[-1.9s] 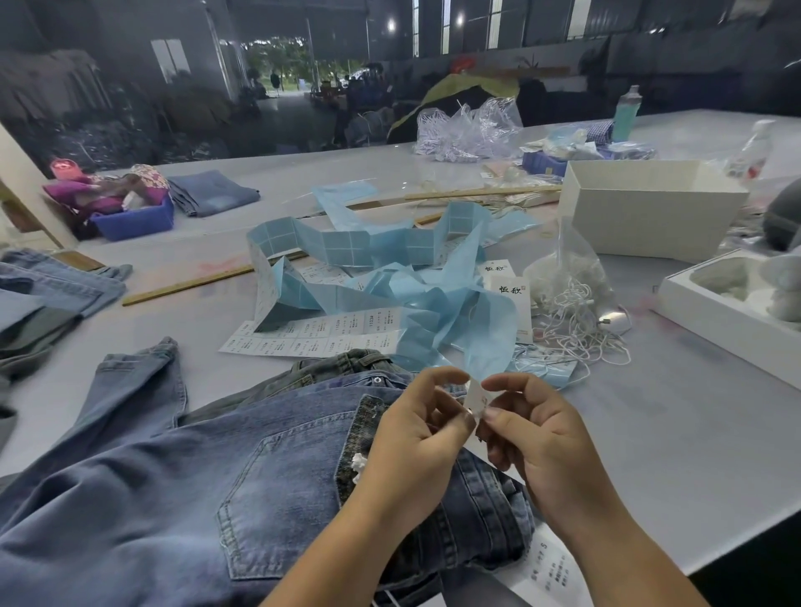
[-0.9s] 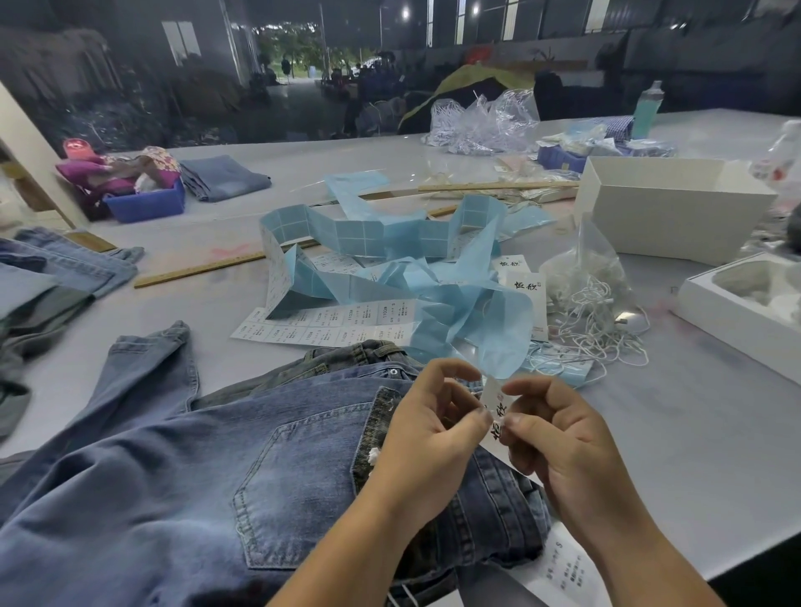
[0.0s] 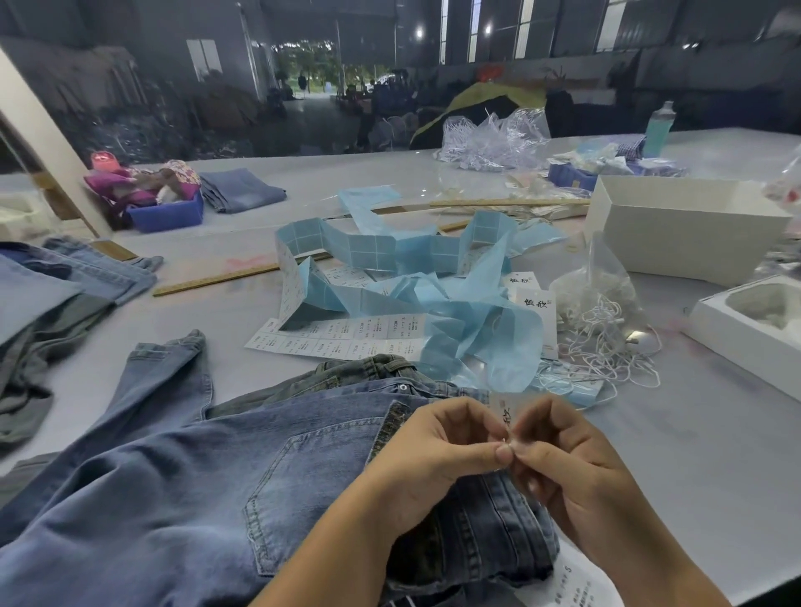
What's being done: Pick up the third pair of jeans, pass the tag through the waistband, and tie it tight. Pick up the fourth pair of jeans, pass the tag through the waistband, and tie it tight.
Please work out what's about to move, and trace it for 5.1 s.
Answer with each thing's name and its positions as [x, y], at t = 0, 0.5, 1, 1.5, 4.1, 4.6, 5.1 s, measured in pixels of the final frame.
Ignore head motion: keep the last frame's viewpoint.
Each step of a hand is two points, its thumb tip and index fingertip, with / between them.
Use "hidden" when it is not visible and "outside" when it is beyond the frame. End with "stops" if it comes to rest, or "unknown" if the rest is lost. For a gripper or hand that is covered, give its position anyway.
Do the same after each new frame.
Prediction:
dark blue jeans: hidden outside outside outside outside [298, 437] [248, 445]
white hang tag with string: [507, 419] [505, 405] hidden hidden [572, 481] stops
left hand: [518, 462]/[508, 438] [496, 430]/[496, 426] [423, 415]/[421, 419] [10, 356]/outside unknown
right hand: [512, 450]/[517, 445] [493, 436]/[500, 431] [418, 398]/[416, 431] [144, 454]/[139, 425] [492, 355]/[478, 372] [436, 407]/[434, 334] [469, 386]/[453, 380]

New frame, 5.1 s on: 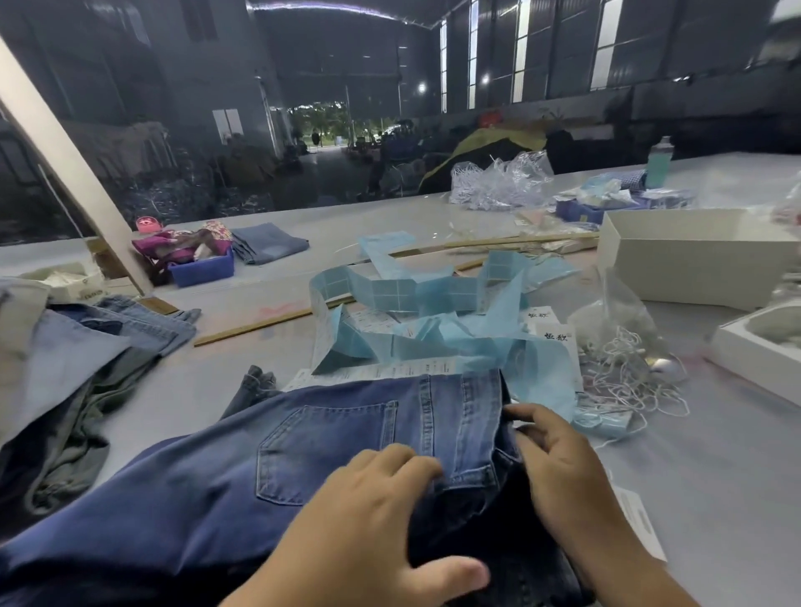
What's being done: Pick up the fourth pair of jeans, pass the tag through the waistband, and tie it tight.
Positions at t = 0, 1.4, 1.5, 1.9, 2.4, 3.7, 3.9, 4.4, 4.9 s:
dark blue jeans: [288, 488] [298, 526] [304, 517] [266, 518] [238, 508] [231, 520] [234, 519] [245, 515] [251, 513]
left hand: [491, 583]/[459, 456] [372, 430]/[335, 448] [392, 421]/[345, 441] [417, 447]/[402, 438] [355, 494]/[342, 468] [384, 512]/[343, 488] [381, 504]/[351, 487] [396, 501]/[361, 477] [393, 520]/[363, 496]
right hand: [502, 422]/[487, 417] [457, 487]/[473, 459] [453, 501]/[444, 455] [384, 573]/[378, 599] [487, 486]/[498, 512] [397, 498]/[422, 522] [390, 489]/[429, 509] [428, 511]/[418, 518] [456, 525]/[448, 513]

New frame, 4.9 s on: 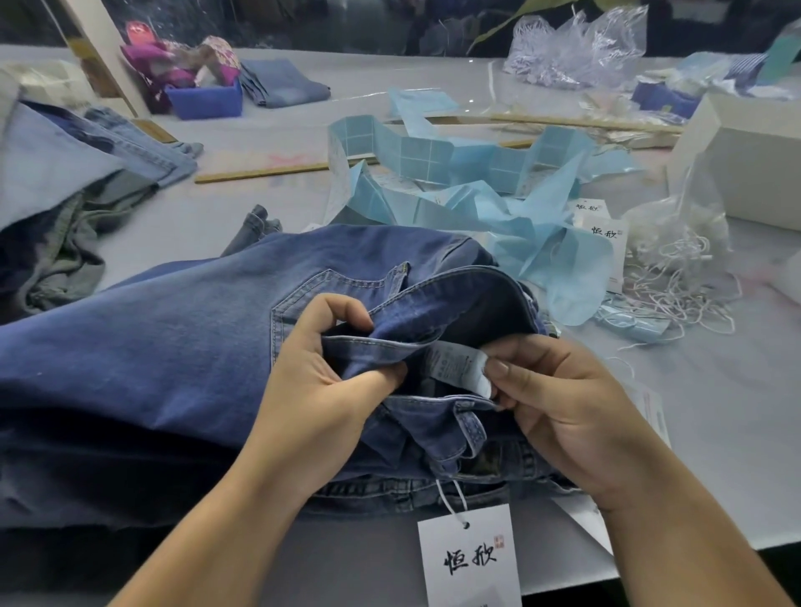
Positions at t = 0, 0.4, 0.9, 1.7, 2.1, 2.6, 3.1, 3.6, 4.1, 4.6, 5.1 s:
dark blue jeans: [250, 350] [248, 351] [260, 361] [363, 345] stops
blue-backed sheet of white stickers: [426, 236] [426, 236] [426, 236] [426, 236] [397, 238] [365, 133] [381, 164] [386, 158] [391, 202] [365, 222] [365, 222]
small white printed sticker: hidden hidden hidden hidden hidden hidden hidden [418, 182] [393, 166] [541, 168] [680, 212]
left hand: [404, 366]/[374, 334] [405, 373]/[372, 342] [505, 416]/[462, 282] [399, 195]/[403, 192] [384, 206]/[392, 200] [382, 154]/[399, 151] [369, 152]/[344, 115] [433, 183]/[423, 180] [384, 156]/[380, 162] [535, 140]/[547, 104] [656, 225]/[654, 192]
right hand: [479, 380]/[468, 369] [493, 377]/[493, 342] [553, 344]/[553, 318] [436, 155]/[432, 161] [417, 226]/[416, 227] [416, 168]/[412, 177] [429, 194]/[417, 194] [427, 188]/[419, 159] [445, 203]/[435, 194] [561, 190]/[552, 190] [688, 220]/[685, 228]

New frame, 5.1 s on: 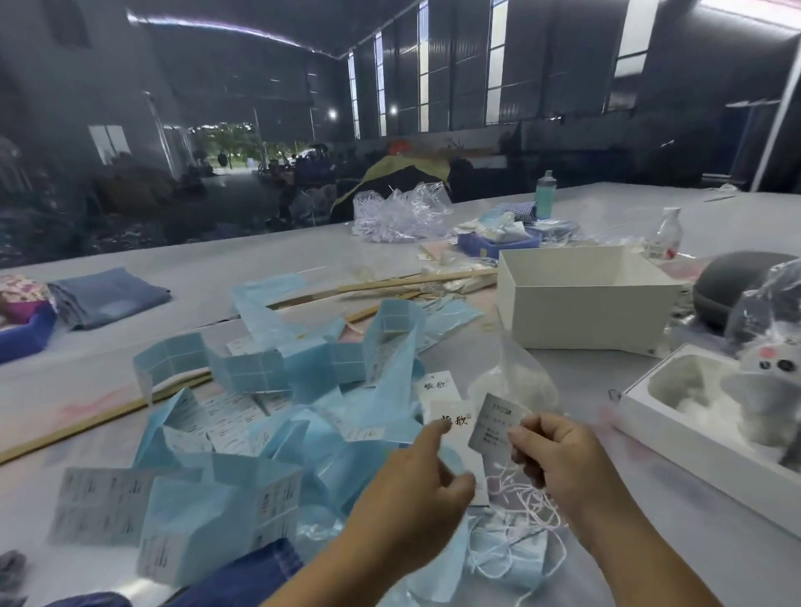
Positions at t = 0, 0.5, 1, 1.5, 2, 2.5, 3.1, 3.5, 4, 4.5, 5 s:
white hang tag: [458, 444] [458, 444] [447, 452] [460, 429] [466, 444] [469, 461] [482, 417] [368, 557] outside outside outside
small white printed sticker: [497, 427] [466, 451] [448, 459] [460, 437] [461, 448] hidden hidden hidden outside outside outside
white tag string: hidden hidden hidden hidden [539, 431] [529, 409] [512, 370] [388, 487] outside outside outside
left hand: [474, 469]/[464, 415] [431, 450]/[409, 467] [421, 436]/[421, 447] [451, 429]/[437, 438] [453, 417]/[457, 437] [445, 407]/[443, 423] [497, 403]/[495, 397] [363, 508]/[366, 530] outside outside outside
right hand: [508, 433]/[507, 448] [477, 443]/[479, 459] [459, 447]/[461, 462] [460, 437]/[489, 425] [531, 424]/[524, 417] [536, 416]/[530, 434] [527, 362]/[510, 381] [424, 457]/[393, 506] outside outside outside

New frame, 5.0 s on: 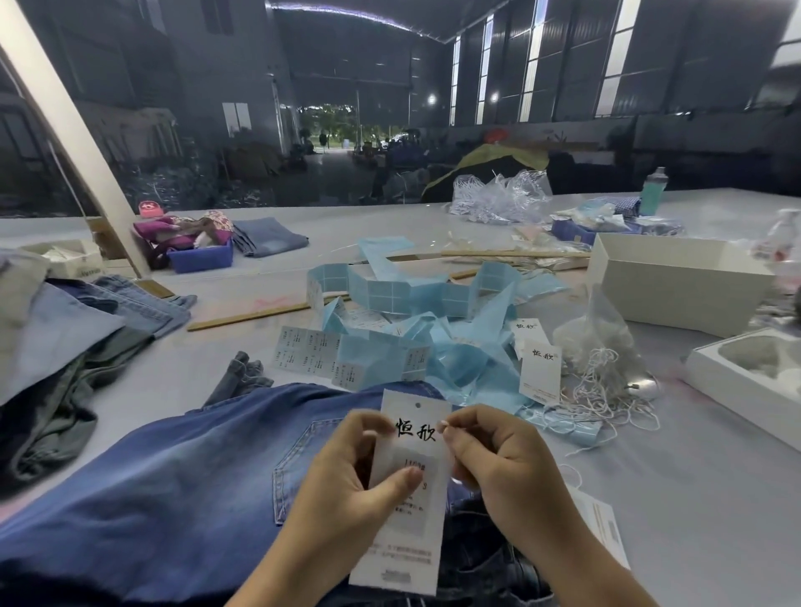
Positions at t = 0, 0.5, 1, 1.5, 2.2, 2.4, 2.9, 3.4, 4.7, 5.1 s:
dark blue jeans: [238, 494] [238, 494] [238, 494] [238, 494] [238, 494] [238, 494] [275, 489] [273, 498] [265, 504] [265, 504]
white hang tag: [405, 493] [417, 519] [442, 525] [437, 520] [459, 556] [496, 559] [567, 569] outside [512, 559] [515, 562]
small white printed sticker: [408, 492] [418, 523] [442, 537] [458, 542] [484, 550] [492, 552] [564, 562] hidden [512, 555] [516, 558]
white tag string: [443, 426] hidden hidden hidden [477, 467] [465, 443] [537, 459] [477, 462] [503, 461] [503, 453]
left hand: [429, 475]/[407, 431] [426, 504]/[463, 434] [448, 488]/[476, 456] [455, 448]/[454, 469] [451, 463]/[456, 478] [463, 444]/[471, 455] [495, 517]/[489, 510] [490, 479]/[479, 477] [457, 420]/[476, 422] [490, 449]/[509, 462]
right hand: [444, 429]/[437, 442] [442, 430]/[440, 460] [449, 441]/[454, 474] [439, 452]/[465, 487] [469, 431]/[461, 444] [465, 445]/[449, 448] [539, 461]/[526, 464] [468, 488]/[493, 519] [514, 461]/[497, 436] [502, 458]/[496, 431]

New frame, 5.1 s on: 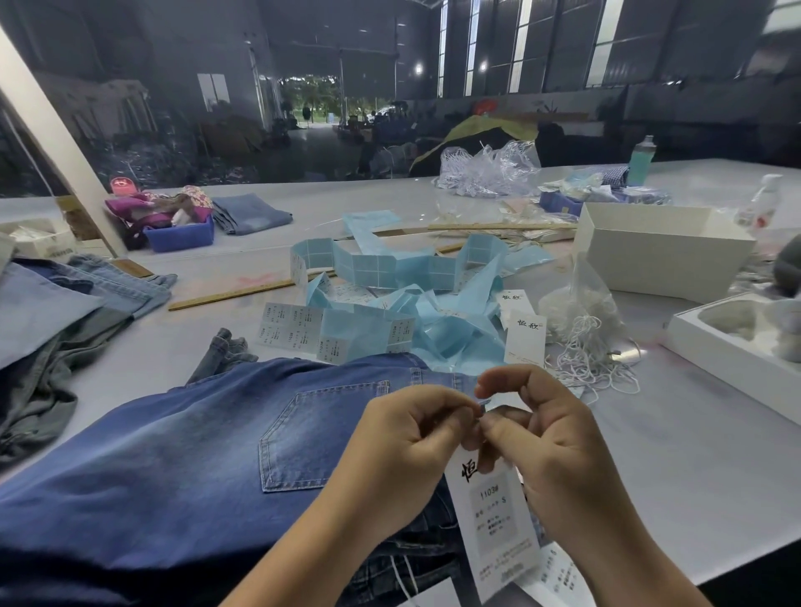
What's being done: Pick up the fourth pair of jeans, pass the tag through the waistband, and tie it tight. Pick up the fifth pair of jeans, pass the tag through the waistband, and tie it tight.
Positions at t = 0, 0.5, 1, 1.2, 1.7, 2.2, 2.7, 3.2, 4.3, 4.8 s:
white hang tag: [492, 516] [481, 526] [456, 534] [458, 529] [461, 533] [460, 532] [460, 536] [460, 534] hidden hidden
small white printed sticker: [493, 512] [481, 526] [457, 550] [458, 541] [461, 547] [462, 549] [462, 551] [462, 542] hidden hidden
white tag string: [482, 413] [461, 428] [471, 436] [466, 426] [475, 427] [475, 427] [472, 434] [470, 440] hidden hidden
left hand: [469, 410]/[487, 422] [450, 414]/[448, 431] [446, 415]/[451, 429] [448, 383]/[462, 396] [478, 420]/[480, 429] [483, 433]/[479, 446] [477, 438]/[473, 458] [481, 448]/[475, 450] [160, 368]/[128, 364] outside
right hand: [481, 418]/[474, 391] [476, 439]/[470, 419] [482, 420]/[478, 415] [473, 410]/[470, 400] [466, 428]/[477, 412] [477, 433]/[470, 418] [468, 439]/[470, 430] [474, 453]/[470, 445] [186, 392]/[172, 381] outside

